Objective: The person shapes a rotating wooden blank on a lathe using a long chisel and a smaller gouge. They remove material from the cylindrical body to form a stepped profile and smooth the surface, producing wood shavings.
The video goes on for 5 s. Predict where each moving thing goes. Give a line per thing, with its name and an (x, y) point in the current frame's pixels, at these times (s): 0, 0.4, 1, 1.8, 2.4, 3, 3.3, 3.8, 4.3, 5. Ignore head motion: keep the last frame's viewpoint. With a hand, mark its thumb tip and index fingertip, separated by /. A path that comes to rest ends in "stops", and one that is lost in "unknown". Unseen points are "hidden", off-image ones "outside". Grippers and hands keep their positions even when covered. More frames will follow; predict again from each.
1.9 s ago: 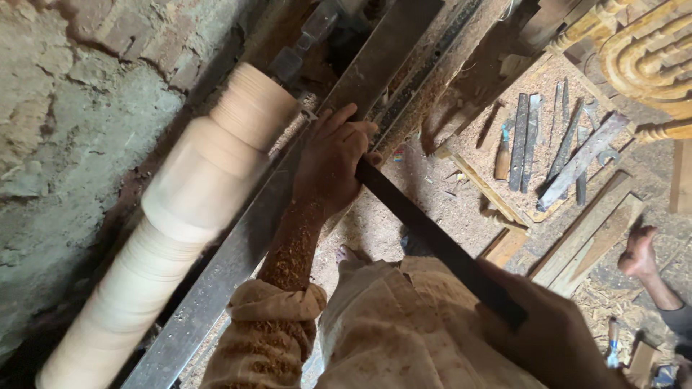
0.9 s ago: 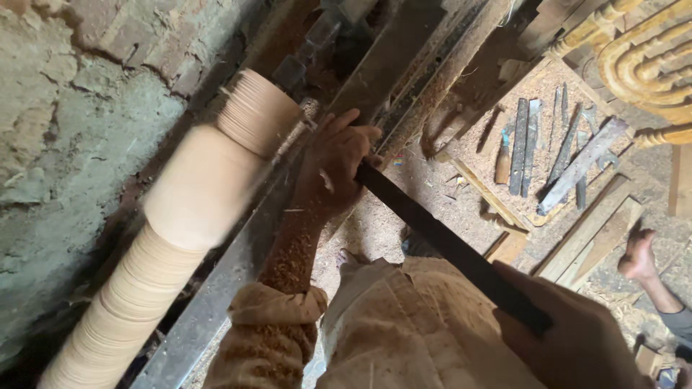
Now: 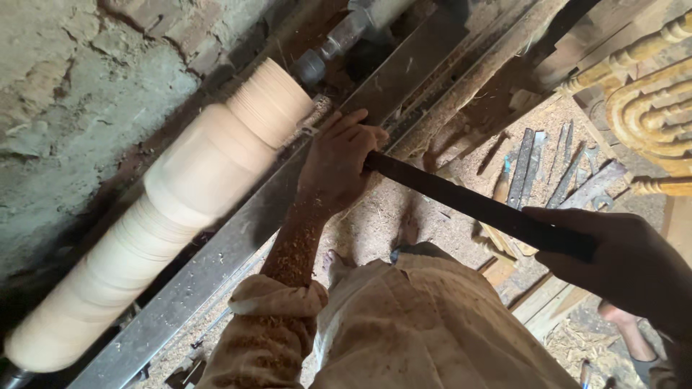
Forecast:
long dark flat turning chisel: (452, 196) (435, 227) (411, 238) (426, 229) (417, 230) (453, 191) (451, 188) (430, 222) (410, 235) (455, 189)
right hand: (539, 262)/(532, 222) (505, 317)/(507, 267) (455, 336)/(472, 285) (490, 322)/(494, 273) (473, 327)/(486, 276) (555, 262)/(541, 220) (556, 252)/(544, 215) (503, 310)/(505, 263) (458, 335)/(473, 288) (552, 255)/(542, 215)

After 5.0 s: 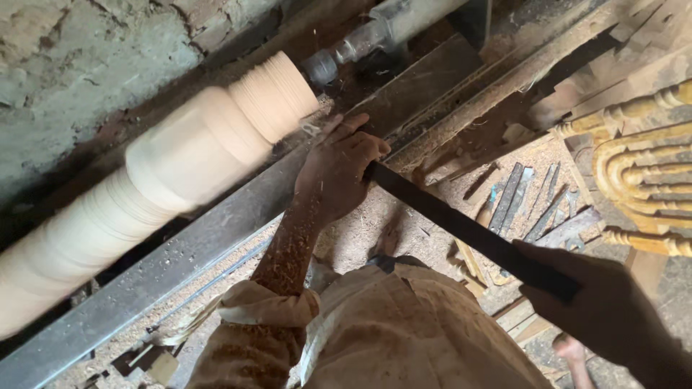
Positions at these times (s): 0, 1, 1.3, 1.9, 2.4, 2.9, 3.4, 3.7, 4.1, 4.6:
long dark flat turning chisel: (443, 214) (404, 247) (396, 250) (395, 251) (430, 214) (413, 255) (438, 204) (448, 204) (428, 239) (407, 245)
left hand: (373, 163)/(379, 154) (369, 172)/(366, 169) (371, 171)/(365, 169) (383, 188)/(360, 174) (369, 177)/(365, 166) (376, 187)/(364, 175) (370, 174)/(370, 159) (379, 166)/(376, 155) (382, 172)/(383, 158) (386, 177)/(378, 165)
right hand: (525, 293)/(521, 252) (447, 350)/(464, 310) (428, 356)/(449, 309) (435, 359)/(452, 309) (515, 290)/(508, 253) (475, 340)/(485, 295) (528, 270)/(529, 233) (539, 274)/(539, 237) (487, 330)/(502, 290) (447, 343)/(466, 304)

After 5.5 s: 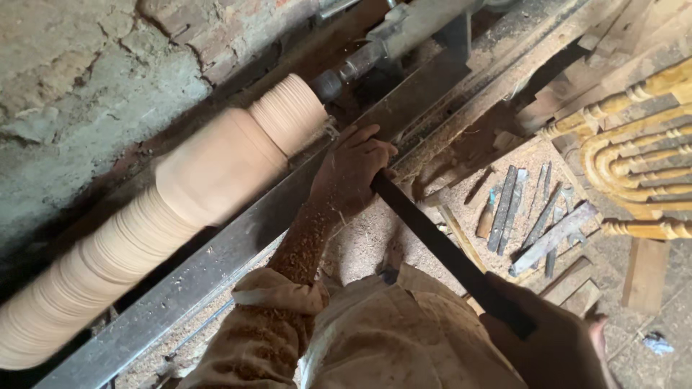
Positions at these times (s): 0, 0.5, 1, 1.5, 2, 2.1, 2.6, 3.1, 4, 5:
long dark flat turning chisel: (427, 232) (417, 237) (443, 211) (434, 177) (431, 211) (432, 201) (430, 208) (405, 261) (400, 267) (390, 265)
left hand: (395, 174)/(379, 169) (392, 177)/(382, 168) (393, 177)/(383, 165) (384, 168)/(378, 162) (382, 170)/(381, 162) (383, 169)/(380, 159) (386, 177)/(372, 172) (374, 223)/(350, 210) (378, 227)/(357, 199) (373, 221)/(355, 198)
right hand: (483, 321)/(496, 281) (469, 337)/(484, 291) (531, 278)/(527, 240) (534, 207)/(520, 178) (516, 266)/(512, 234) (523, 252)/(511, 220) (519, 265)/(512, 227) (480, 341)/(481, 294) (465, 358)/(469, 311) (448, 359)/(458, 308)

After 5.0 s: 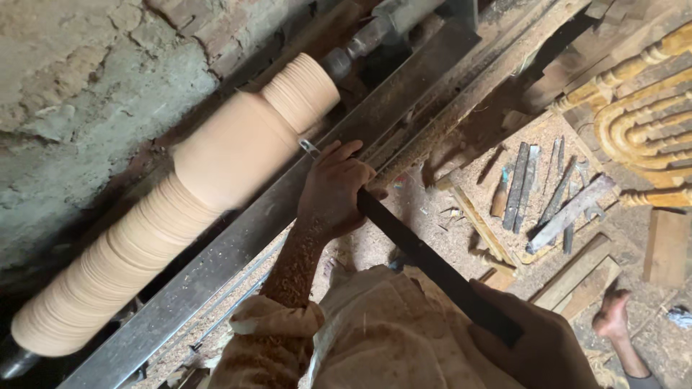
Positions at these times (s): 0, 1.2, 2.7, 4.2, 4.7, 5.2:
long dark flat turning chisel: (408, 242) (412, 254) (406, 251) (363, 307) (358, 303) (360, 291)
left hand: (388, 198)/(369, 177) (389, 208)/(370, 195) (384, 201)/(363, 195) (271, 249)/(277, 231) (263, 246)/(273, 227) (262, 245)/(272, 221)
right hand: (471, 332)/(479, 282) (472, 346)/(482, 299) (475, 344)/(476, 296) outside/(445, 353) outside/(430, 345) (432, 367)/(431, 321)

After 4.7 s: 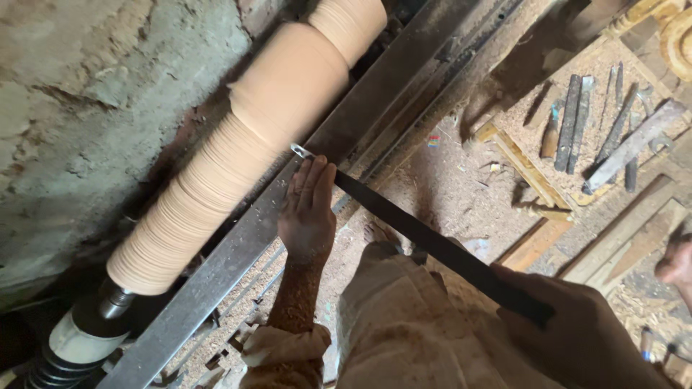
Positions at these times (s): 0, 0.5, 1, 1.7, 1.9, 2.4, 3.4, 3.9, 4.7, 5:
long dark flat turning chisel: (421, 236) (421, 224) (419, 218) (418, 218) (418, 216) (415, 217) (423, 217) (417, 214) (398, 246) (384, 263)
left hand: (319, 188)/(329, 167) (317, 188)/(325, 163) (313, 187)/(325, 164) (312, 180)/(322, 161) (310, 185)/(321, 162) (315, 177)/(321, 161) (312, 182)/(320, 159) (312, 184)/(320, 159) (303, 198)/(303, 169) (308, 202)/(307, 166)
right hand: (503, 318)/(498, 273) (503, 293)/(497, 250) (506, 285)/(494, 240) (508, 287)/(503, 244) (509, 286)/(502, 244) (502, 291)/(498, 245) (511, 289)/(507, 244) (501, 281)/(494, 231) (477, 333)/(473, 280) (440, 361)/(449, 303)

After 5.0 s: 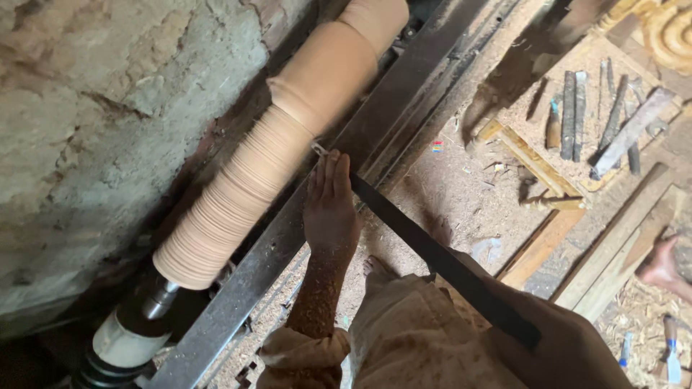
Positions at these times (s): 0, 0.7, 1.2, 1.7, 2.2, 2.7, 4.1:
long dark flat turning chisel: (422, 244) (438, 222) (431, 195) (465, 202) (589, 161) (599, 123) (618, 85)
short wide chisel with wooden handle and teal neck: (554, 111) (554, 111) (554, 111) (554, 111) (554, 111) (554, 111) (490, 88)
left hand: (340, 193)/(340, 155) (353, 199)/(344, 156) (357, 190)/(355, 178) (419, 221)/(419, 210) (414, 245)/(406, 228) (450, 239)/(437, 232) (489, 154)/(485, 138)
right hand: (489, 336)/(489, 279) (528, 300)/(518, 256) (521, 224)/(503, 207) (557, 240)/(554, 228) (591, 217)/(591, 223) (591, 151)/(602, 163) (516, 123)/(524, 90)

